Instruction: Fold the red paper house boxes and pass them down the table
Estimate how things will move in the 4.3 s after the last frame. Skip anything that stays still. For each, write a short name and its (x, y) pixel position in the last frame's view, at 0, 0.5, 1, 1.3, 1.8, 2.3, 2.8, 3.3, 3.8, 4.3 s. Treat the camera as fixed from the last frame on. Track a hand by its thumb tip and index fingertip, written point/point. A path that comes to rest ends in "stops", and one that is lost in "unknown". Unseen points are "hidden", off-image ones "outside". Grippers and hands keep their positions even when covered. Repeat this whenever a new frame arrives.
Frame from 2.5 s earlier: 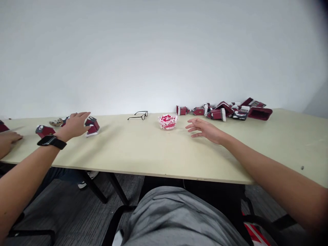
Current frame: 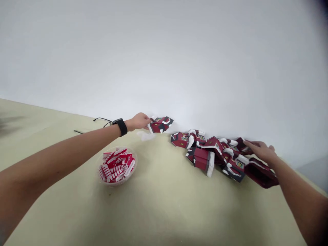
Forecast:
red paper house with dark snowy roof: (161, 124) (175, 157) (135, 185) stops
red paper house with dark snowy roof: (261, 173) (261, 173) (261, 173) (261, 173) (261, 173) (261, 173) outside outside outside (168, 167)
red paper house with white-rimmed base: hidden (246, 152) (240, 164) (243, 174) (254, 204) (268, 244) stops
left hand: (153, 121)/(152, 125) (169, 149)/(165, 151) (192, 137)/(184, 132) (189, 145)/(186, 142) (185, 161)/(184, 156) (174, 170)/(177, 152) (132, 208)/(141, 190) (104, 166)/(116, 155) (110, 167)/(118, 162) (99, 161)/(109, 156)

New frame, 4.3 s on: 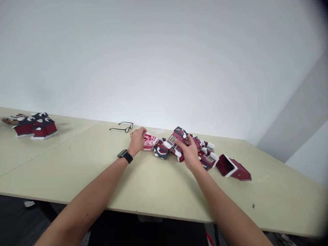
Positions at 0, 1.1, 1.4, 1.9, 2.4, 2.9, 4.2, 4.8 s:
red paper house with dark snowy roof: (178, 142) (171, 146) (172, 146) stops
small red and white label: (145, 133) (161, 139) (166, 141) (168, 145) (169, 146) (167, 145) (166, 144) (168, 145)
left hand: (143, 135)/(147, 133) (161, 141)/(170, 140) (165, 140)/(167, 140) (164, 144)/(169, 146) (165, 144)/(168, 147) (163, 143)/(167, 146) (167, 144)/(168, 141) (170, 141)/(170, 138)
right hand: (175, 138)/(179, 134) (166, 144)/(170, 140) (166, 144)/(170, 140) (165, 148)/(167, 142) (165, 150)/(167, 142) (165, 150)/(167, 142) (168, 144)/(168, 139) (168, 145)/(168, 137)

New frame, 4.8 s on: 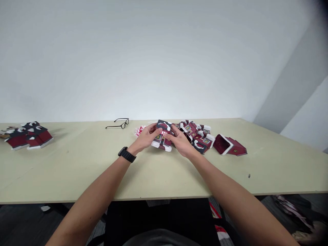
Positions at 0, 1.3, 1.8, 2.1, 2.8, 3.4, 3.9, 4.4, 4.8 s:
red paper house with dark snowy roof: (163, 135) (8, 145) (39, 138) stops
left hand: (164, 129)/(164, 126) (65, 134)/(58, 128) (156, 129)/(152, 137) (160, 133)/(159, 132) (169, 144)/(165, 136) (162, 138)/(160, 142) (161, 143)/(155, 141) (161, 145)/(154, 136) (158, 145)/(157, 136)
right hand: (163, 134)/(162, 127) (156, 144)/(155, 135) (155, 152)/(149, 134) (148, 169)/(134, 150) (171, 134)/(167, 131) (170, 138)/(165, 131) stops

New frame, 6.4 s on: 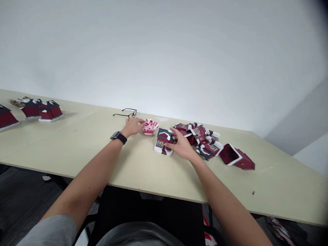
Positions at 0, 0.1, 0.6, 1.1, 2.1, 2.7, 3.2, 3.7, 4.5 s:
red paper house with dark snowy roof: (165, 141) (164, 142) (164, 142) (164, 142) (174, 129) (173, 129) (173, 130) (169, 132) (169, 134)
small red and white label: hidden hidden hidden (144, 116) (169, 131) (167, 129) (167, 130) (167, 128) (170, 132)
left hand: (145, 123)/(145, 123) (145, 124)/(146, 124) (145, 125)/(144, 126) (143, 115)/(142, 118) (171, 129)/(167, 134) (168, 127)/(164, 132) (169, 129)/(165, 134) (167, 127)/(163, 125) (171, 130)/(169, 131)
right hand: (166, 144)/(170, 129) (165, 144)/(169, 129) (165, 146)/(166, 132) (166, 148)/(168, 135) (170, 134)/(179, 126) (169, 135)/(178, 127) (169, 136)/(178, 127) (166, 136)/(171, 129) (170, 133)/(172, 129)

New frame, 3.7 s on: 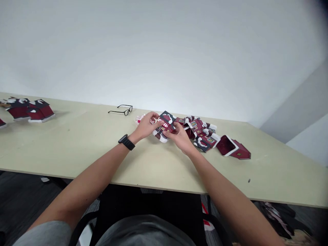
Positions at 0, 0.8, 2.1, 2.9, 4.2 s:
red paper house with dark snowy roof: (165, 126) (166, 129) (18, 109) (39, 114) (39, 114)
red paper house with dark snowy roof: (184, 131) (184, 131) (184, 131) (177, 132) hidden
left hand: (164, 121)/(160, 120) (168, 125)/(166, 126) (62, 116)/(56, 108) (177, 140)/(176, 126) (162, 120)/(161, 114)
right hand: (163, 131)/(168, 124) (167, 128)/(169, 124) (163, 132)/(164, 127) (181, 125)/(178, 126) unknown

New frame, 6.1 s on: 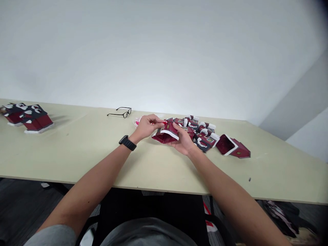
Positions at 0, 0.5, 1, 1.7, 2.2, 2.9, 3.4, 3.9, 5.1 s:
red paper house with dark snowy roof: (167, 132) (169, 130) (171, 129) (174, 126) (172, 128) (160, 135) (104, 144) hidden (32, 119)
red paper house with white-rimmed base: hidden hidden hidden hidden hidden (185, 133) (185, 133) (185, 133) (167, 137)
small red and white label: (164, 124) (165, 121) (167, 120) (171, 119) (169, 121) hidden hidden hidden hidden
left hand: (166, 125)/(163, 125) (166, 122)/(163, 122) (168, 122)/(166, 121) (168, 122)/(168, 122) (164, 123)/(167, 124) (167, 124)/(163, 120) (114, 136)/(113, 130) unknown
right hand: (172, 123)/(165, 125) (175, 120)/(167, 124) (177, 119)/(169, 123) (180, 118)/(168, 121) (179, 120)/(169, 122) (159, 138)/(164, 122) (159, 138)/(159, 126) (158, 140)/(158, 129) (165, 131)/(165, 132)

